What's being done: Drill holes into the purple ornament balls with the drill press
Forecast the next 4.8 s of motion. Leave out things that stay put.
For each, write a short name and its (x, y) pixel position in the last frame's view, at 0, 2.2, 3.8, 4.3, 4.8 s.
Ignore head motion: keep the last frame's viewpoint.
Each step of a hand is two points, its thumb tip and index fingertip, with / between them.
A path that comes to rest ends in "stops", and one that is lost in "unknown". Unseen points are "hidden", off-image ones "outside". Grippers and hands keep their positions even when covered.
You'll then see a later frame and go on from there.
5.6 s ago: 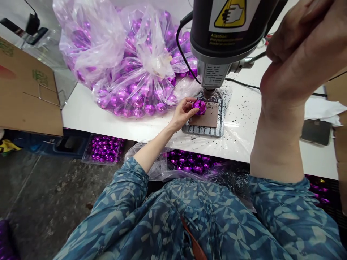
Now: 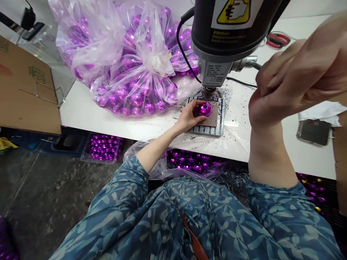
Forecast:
drill press feed lever: (256, 66) hidden (261, 58) (255, 69) (253, 72)
purple ornament ball: hidden (185, 94) (206, 110) stops
left hand: (207, 118)/(205, 104) (181, 85)/(186, 84) (209, 116)/(204, 103) stops

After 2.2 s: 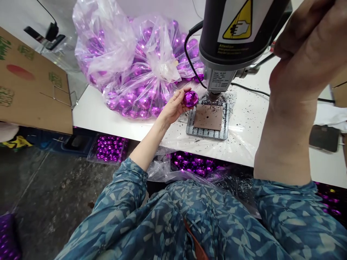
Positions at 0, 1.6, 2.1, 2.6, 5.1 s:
drill press feed lever: hidden (262, 67) (257, 77) (256, 79) (264, 62)
purple ornament ball: (190, 99) (210, 114) (210, 113) (210, 114) hidden
left hand: (187, 91)/(191, 89) (213, 120)/(208, 108) (213, 120)/(208, 108) (213, 120)/(208, 108) (199, 102)/(198, 94)

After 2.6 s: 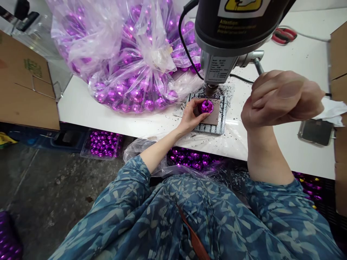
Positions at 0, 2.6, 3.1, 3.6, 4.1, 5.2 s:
drill press feed lever: (259, 67) (271, 46) (273, 46) (276, 47) (267, 60) (260, 67)
purple ornament ball: hidden (195, 97) (202, 102) (207, 107) stops
left hand: (210, 113)/(205, 101) (196, 94)/(195, 85) (203, 107)/(198, 96) (207, 116)/(205, 100) stops

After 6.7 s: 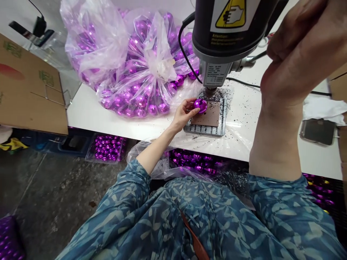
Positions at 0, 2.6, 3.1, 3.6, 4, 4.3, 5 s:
drill press feed lever: (260, 56) (260, 53) (260, 56) (259, 58) (259, 58) (257, 64) (252, 72)
purple ornament ball: hidden (182, 73) (191, 91) (200, 108) (206, 108) stops
left hand: (199, 109)/(197, 99) (184, 82)/(187, 80) (189, 83)/(188, 82) (204, 111)/(198, 103) (207, 114)/(203, 103) (208, 117)/(205, 104) (209, 117)/(205, 104)

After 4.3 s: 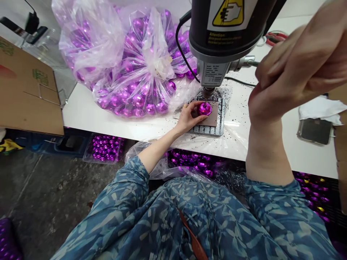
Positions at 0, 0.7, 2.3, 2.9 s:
drill press feed lever: (255, 64) (250, 71) (258, 54) (257, 57)
purple ornament ball: (171, 87) (171, 87) (177, 81) (196, 104)
left hand: (207, 116)/(203, 103) (207, 116)/(204, 104) (185, 84)/(181, 77) (192, 98)/(194, 96)
right hand: (317, 13)/(265, 63) (266, 86)/(263, 98) unknown

